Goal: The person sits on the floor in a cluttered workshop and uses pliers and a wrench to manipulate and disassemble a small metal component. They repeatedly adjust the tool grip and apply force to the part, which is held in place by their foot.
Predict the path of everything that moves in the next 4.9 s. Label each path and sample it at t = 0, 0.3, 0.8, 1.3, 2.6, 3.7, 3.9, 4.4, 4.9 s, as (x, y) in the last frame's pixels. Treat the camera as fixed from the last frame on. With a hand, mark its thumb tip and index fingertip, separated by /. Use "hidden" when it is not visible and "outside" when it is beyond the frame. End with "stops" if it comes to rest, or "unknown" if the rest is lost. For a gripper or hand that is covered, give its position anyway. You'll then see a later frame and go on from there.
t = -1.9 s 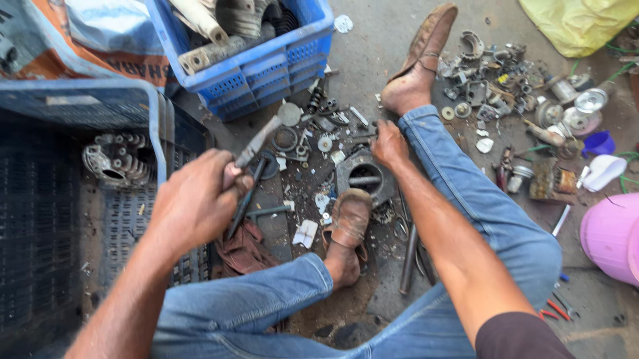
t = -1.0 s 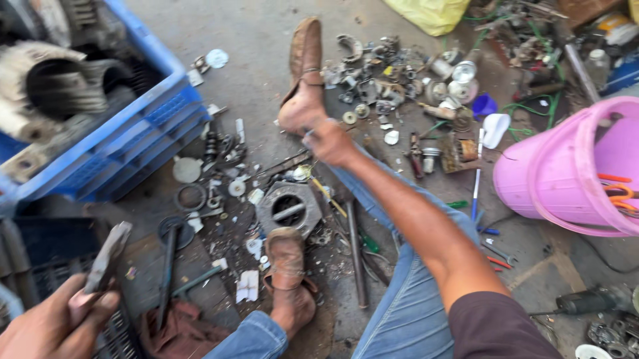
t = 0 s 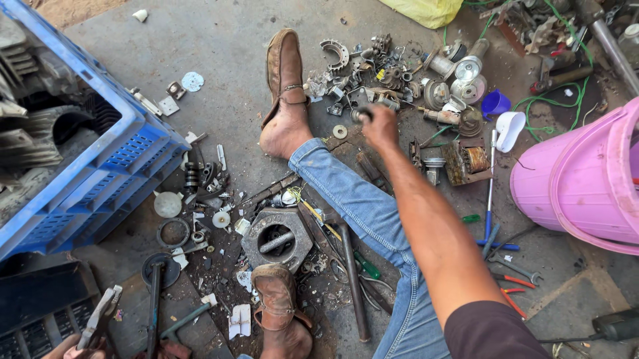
red-handled pliers: (101, 314) (110, 309) (129, 322) outside outside outside outside outside outside
small round metal component: (359, 114) (340, 101) (268, 240) outside outside outside outside outside outside
right hand: (357, 115)/(356, 106) (347, 106)/(347, 93) (306, 211)/(310, 199) outside outside outside/(203, 358) outside/(206, 346) outside/(192, 350) outside

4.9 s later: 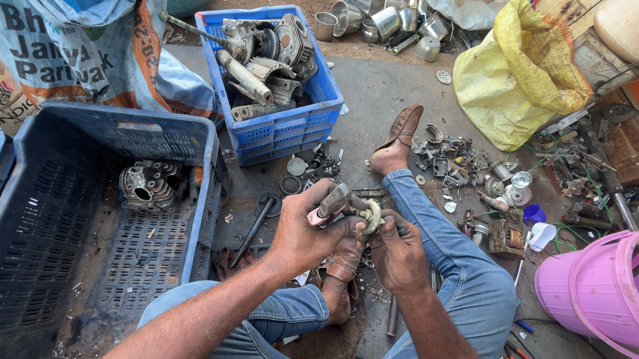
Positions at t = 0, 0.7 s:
red-handled pliers: (329, 207) (322, 183)

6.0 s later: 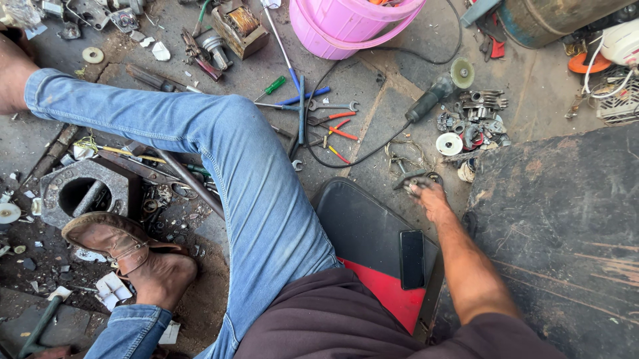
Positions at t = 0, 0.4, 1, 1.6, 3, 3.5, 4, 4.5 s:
red-handled pliers: hidden hidden (11, 306) outside outside outside outside outside
small round metal component: (411, 185) (359, 137) (125, 190) (2, 248) outside outside outside outside
right hand: (411, 185)/(411, 178) (365, 146)/(363, 129) (150, 203)/(130, 158) (28, 249)/outside outside outside outside outside

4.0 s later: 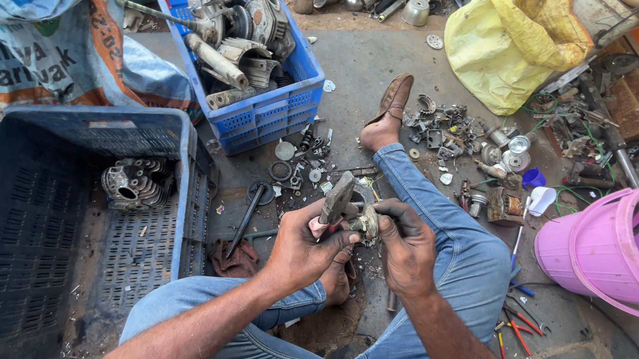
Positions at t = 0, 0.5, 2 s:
red-handled pliers: (332, 206) (327, 204) (341, 217)
small round metal component: (366, 223) (361, 219) (367, 200)
left hand: (359, 241)/(355, 213) (351, 226)/(346, 213) (356, 258)/(349, 218)
right hand: (382, 221)/(377, 210) (369, 226)/(370, 214) (378, 207)/(375, 202)

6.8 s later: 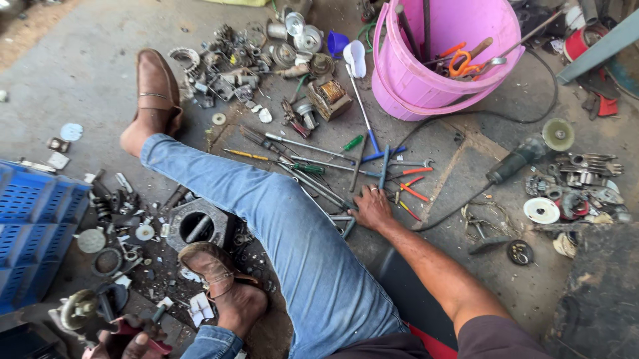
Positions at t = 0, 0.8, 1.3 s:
red-handled pliers: (122, 331) (131, 328) (98, 336)
small round metal component: (78, 313) (115, 292) (107, 295)
teal T-handle socket wrench: (324, 192) (361, 177) (297, 228)
left hand: (144, 340)/(134, 328) (163, 331)/(161, 335) (141, 344)/(127, 335)
right hand: (347, 212)/(354, 197) (414, 196)/(413, 187) (354, 220)/(350, 209)

